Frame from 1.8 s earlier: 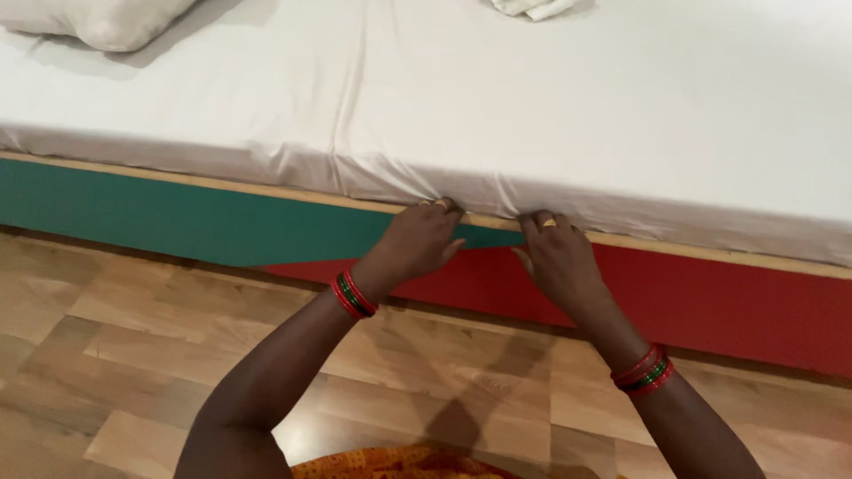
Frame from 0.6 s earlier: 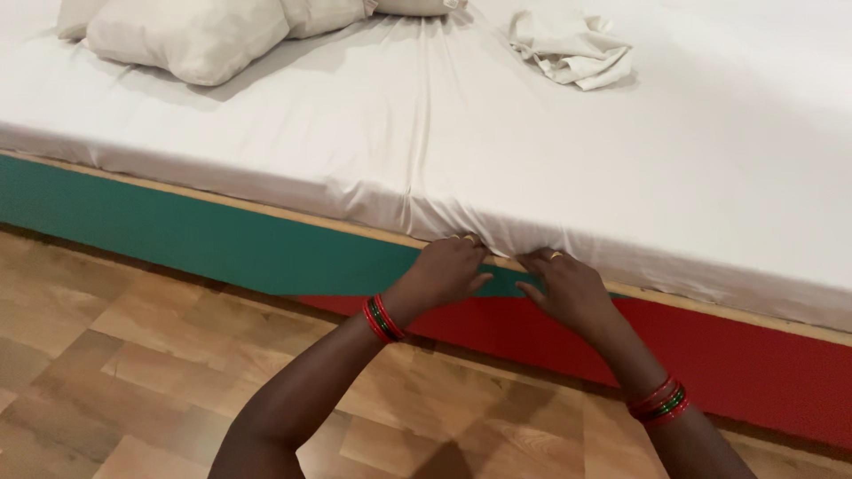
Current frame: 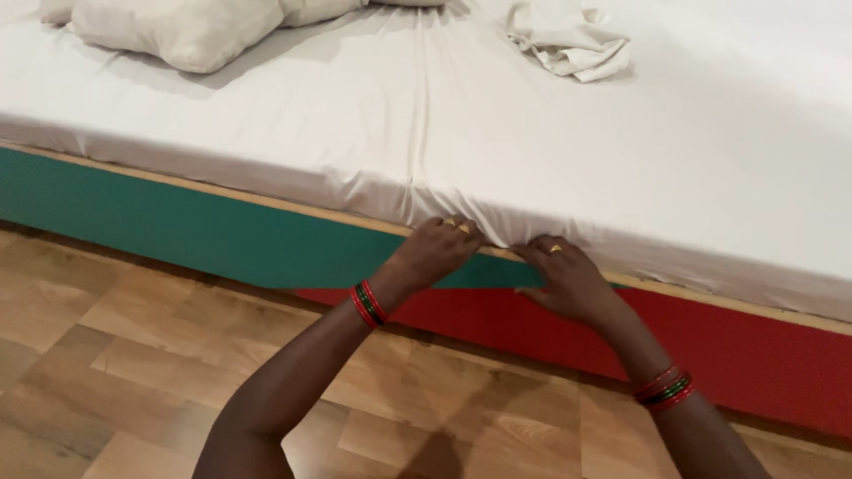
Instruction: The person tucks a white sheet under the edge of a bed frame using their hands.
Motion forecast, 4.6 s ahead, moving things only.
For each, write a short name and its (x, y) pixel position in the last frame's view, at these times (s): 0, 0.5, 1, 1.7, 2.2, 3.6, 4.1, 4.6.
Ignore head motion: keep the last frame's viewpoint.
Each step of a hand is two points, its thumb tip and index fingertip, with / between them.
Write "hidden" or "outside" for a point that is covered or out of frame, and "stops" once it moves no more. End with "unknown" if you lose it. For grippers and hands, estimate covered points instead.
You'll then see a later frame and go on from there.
left hand: (468, 247)/(473, 240) (448, 232)/(451, 228) (436, 229)/(435, 229) (453, 258)/(457, 247) (455, 267)/(452, 250) (561, 291)/(568, 257) (567, 290)/(566, 265) (594, 297)/(605, 263)
right hand: (520, 292)/(516, 247) (531, 288)/(525, 254) (538, 287)/(531, 261) (521, 289)/(518, 251) (518, 294)/(513, 248) (602, 297)/(605, 270) (621, 286)/(616, 266) (619, 308)/(633, 269)

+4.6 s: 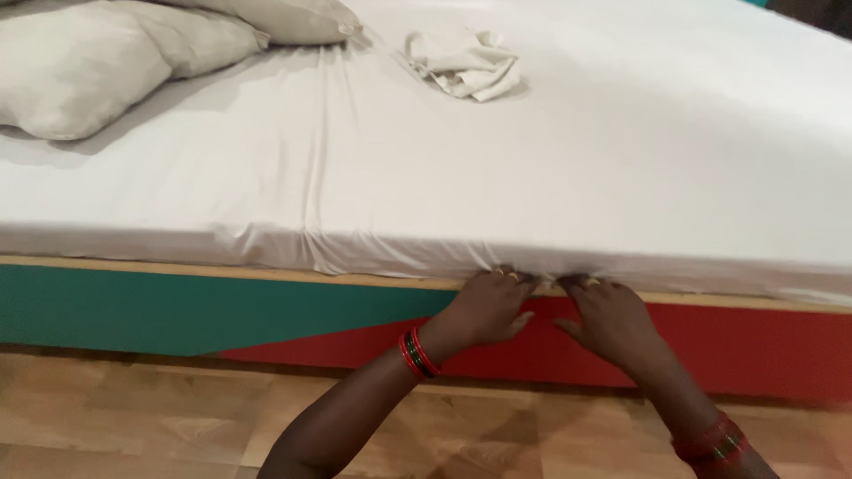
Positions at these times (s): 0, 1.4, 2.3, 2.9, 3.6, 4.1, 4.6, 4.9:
left hand: (530, 314)/(535, 278) (437, 300)/(444, 272) (401, 295)/(408, 268) (352, 276)/(360, 262) (324, 228)/(314, 224) (300, 231)/(291, 234) (370, 284)/(371, 266) (378, 279)/(368, 261)
right hand: (556, 320)/(564, 279) (484, 303)/(484, 273) (452, 309)/(440, 264) (448, 307)/(420, 265) (435, 276)/(433, 221) (437, 284)/(432, 227) (461, 311)/(445, 271) (451, 317)/(442, 264)

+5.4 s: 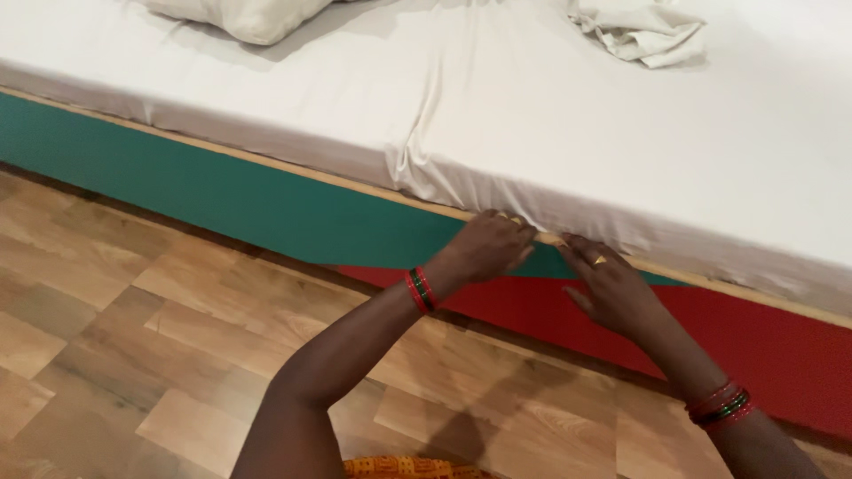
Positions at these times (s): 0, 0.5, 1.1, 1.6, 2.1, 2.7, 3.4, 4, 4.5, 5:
white bed sheet: (522, 101) (530, 112) (517, 112) (518, 111) (521, 115) (519, 118) (518, 118) (520, 110) (525, 116) (526, 105)
left hand: (531, 250)/(527, 233) (548, 255)/(539, 232) (585, 245)/(590, 237) (585, 260)/(585, 244) (615, 298)/(632, 253) (590, 286)/(609, 256) (558, 265)/(568, 233) (511, 247)/(512, 224) (517, 252)/(517, 230) (489, 249)/(490, 222)
right hand: (562, 289)/(563, 243) (581, 286)/(594, 242) (625, 274)/(616, 248) (613, 289)/(606, 245) (655, 290)/(654, 257) (638, 279)/(637, 250) (581, 287)/(601, 245) (580, 274)/(589, 241) (569, 273)/(596, 244) (541, 284)/(552, 239)

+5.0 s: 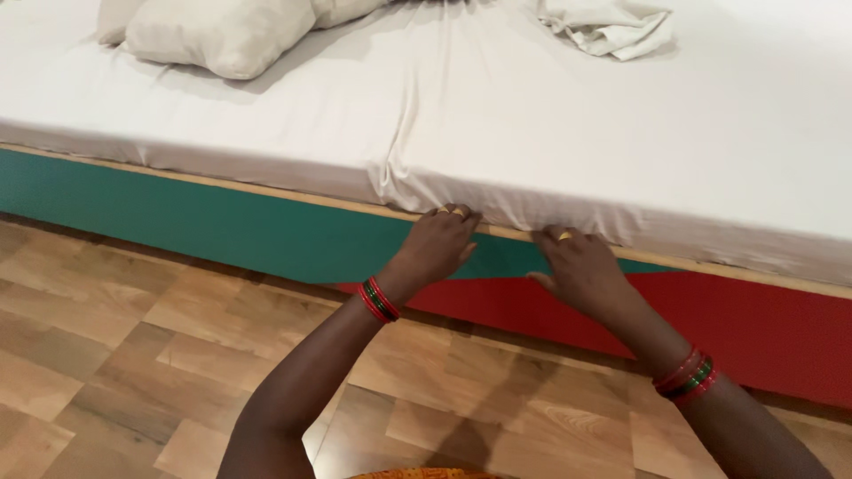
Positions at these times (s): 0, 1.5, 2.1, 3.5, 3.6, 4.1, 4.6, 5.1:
white bed sheet: (495, 104) (488, 115) (507, 127) (498, 110) (501, 112) (490, 115) stops
left hand: (475, 248)/(474, 221) (468, 236)/(453, 217) (468, 236)/(439, 222) (496, 256)/(489, 228) (497, 255)/(489, 232) (527, 264)/(527, 246) (552, 270)/(554, 242) (536, 267)/(526, 250)
right hand: (530, 277)/(536, 232) (511, 257)/(504, 222) (510, 267)/(506, 220) (551, 264)/(552, 236) (545, 259)/(551, 236) (562, 282)/(555, 247) (561, 274)/(570, 240) (560, 272)/(569, 245)

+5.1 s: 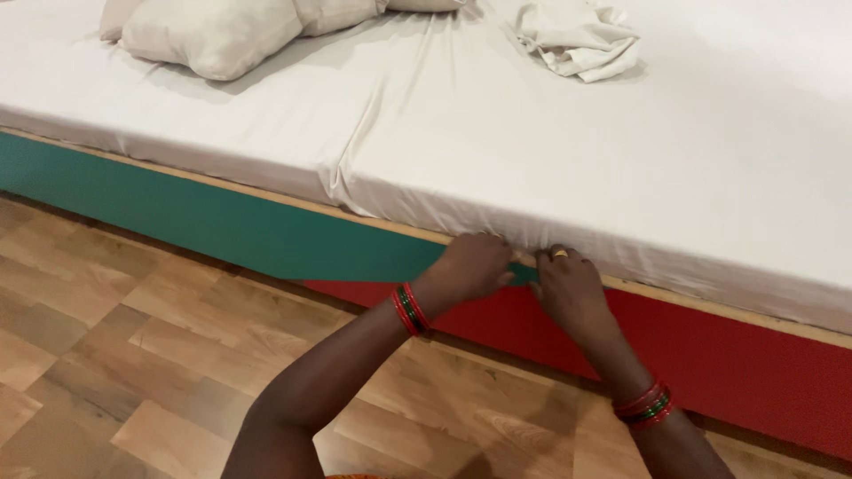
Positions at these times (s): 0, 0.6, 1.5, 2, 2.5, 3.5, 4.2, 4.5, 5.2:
white bed sheet: (469, 125) (470, 127) (473, 129) (470, 130) (457, 136) (478, 136) (461, 120) (457, 110) (447, 115)
left hand: (506, 279)/(499, 262) (493, 265)/(496, 258) (462, 269)/(453, 239) (414, 247)/(409, 232) (420, 230)/(422, 226) (456, 238)/(443, 237) (420, 255)/(440, 233) (389, 228)/(401, 220) (330, 184)/(332, 174)
right hand: (532, 286)/(542, 259) (523, 276)/(544, 258) (494, 280)/(515, 243) (494, 277)/(500, 239) (489, 272)/(508, 242) (544, 287)/(562, 265) (507, 264)/(527, 247) (461, 255)/(478, 234) (443, 231)/(449, 183)

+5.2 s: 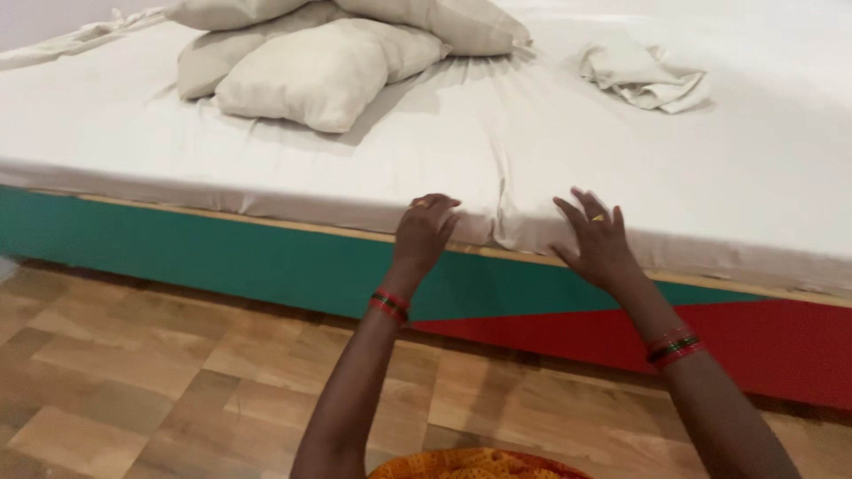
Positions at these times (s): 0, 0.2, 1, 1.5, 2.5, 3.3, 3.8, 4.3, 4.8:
white bed sheet: (556, 144) (554, 139) (546, 140) (550, 140) (535, 139) (532, 140) (542, 142) (534, 144) (516, 152)
left hand: (456, 215)/(456, 205) (466, 205)/(457, 203) (439, 210)/(430, 209) (428, 204)/(423, 201) (455, 249)/(461, 238) (521, 255)/(506, 245) (528, 269)/(517, 242) (472, 190)/(470, 177) (450, 166)/(439, 170)
right hand: (554, 251)/(561, 206) (545, 258)/(556, 201) (561, 276)/(556, 218) (552, 279)/(538, 226) (549, 277)/(540, 246) (553, 292)/(540, 245) (547, 296)/(542, 245) (545, 302)/(537, 245) (555, 229)/(549, 220)

